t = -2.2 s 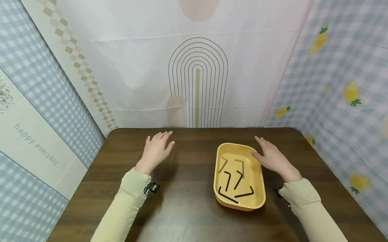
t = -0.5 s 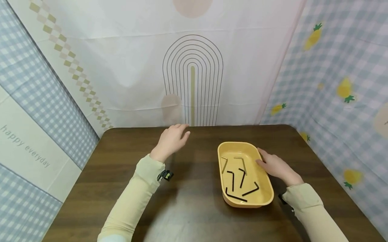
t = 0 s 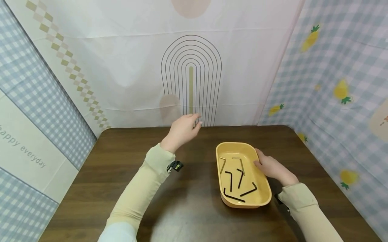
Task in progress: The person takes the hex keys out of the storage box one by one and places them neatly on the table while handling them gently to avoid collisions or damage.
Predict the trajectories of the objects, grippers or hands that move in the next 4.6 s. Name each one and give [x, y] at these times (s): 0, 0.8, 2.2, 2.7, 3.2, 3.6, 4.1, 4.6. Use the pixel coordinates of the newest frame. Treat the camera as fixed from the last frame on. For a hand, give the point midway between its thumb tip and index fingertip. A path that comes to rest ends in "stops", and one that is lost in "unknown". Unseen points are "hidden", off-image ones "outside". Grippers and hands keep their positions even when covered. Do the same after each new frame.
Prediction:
small silver hex key: [223, 165] [223, 165] [221, 168] [221, 169] [222, 170] [225, 168] [232, 159] [243, 149]
left hand: [203, 119] [229, 144] [231, 159] [230, 160] [230, 160] [233, 158] [240, 149] [250, 136]

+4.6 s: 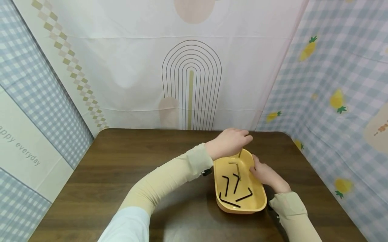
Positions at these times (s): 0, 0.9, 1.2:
small silver hex key: [240, 153] [194, 125] [168, 121]
left hand: [247, 140] [194, 118] [167, 111]

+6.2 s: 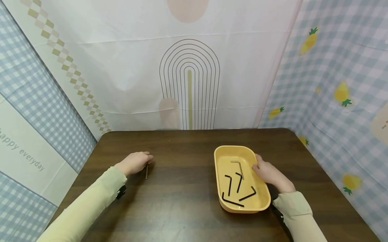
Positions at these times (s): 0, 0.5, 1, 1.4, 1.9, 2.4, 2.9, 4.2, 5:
left hand: [148, 162] [147, 162] [147, 162] [148, 160] [162, 152] [194, 145] [223, 159] [234, 182] [235, 183]

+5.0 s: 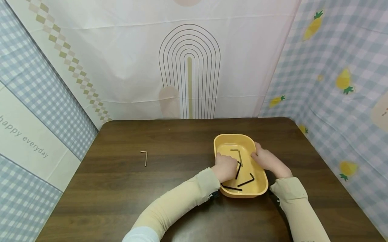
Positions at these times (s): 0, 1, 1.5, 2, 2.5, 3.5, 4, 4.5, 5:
black hex key: hidden [234, 150] [204, 137] [175, 142] [166, 149] [165, 152] [165, 152] hidden hidden
left hand: [234, 171] [232, 156] [202, 146] [174, 151] [167, 155] stops

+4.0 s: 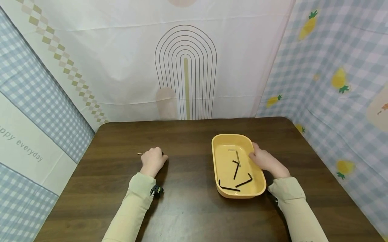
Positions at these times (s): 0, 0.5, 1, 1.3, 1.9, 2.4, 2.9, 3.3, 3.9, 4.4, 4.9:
black hex key: [236, 169] [236, 169] [236, 169] [236, 169] [236, 169] [236, 169] [236, 169] [236, 169] [236, 169] [235, 177] hidden
left hand: [164, 158] [165, 159] [164, 159] [164, 159] [172, 149] [194, 145] [215, 148] [225, 153] [235, 163] [237, 169] [238, 168]

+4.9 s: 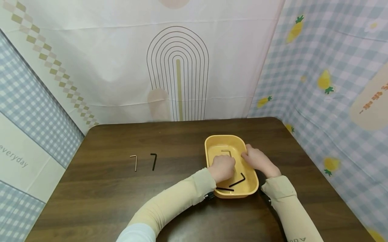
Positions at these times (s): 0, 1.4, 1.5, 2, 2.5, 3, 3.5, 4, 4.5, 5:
black hex key: hidden hidden hidden [234, 159] [235, 148] [223, 136] [192, 129] [172, 132] [170, 140] [169, 150]
left hand: [231, 168] [230, 171] [232, 172] [234, 164] [233, 155] [219, 144] [192, 140] [172, 142] [170, 148] [172, 156]

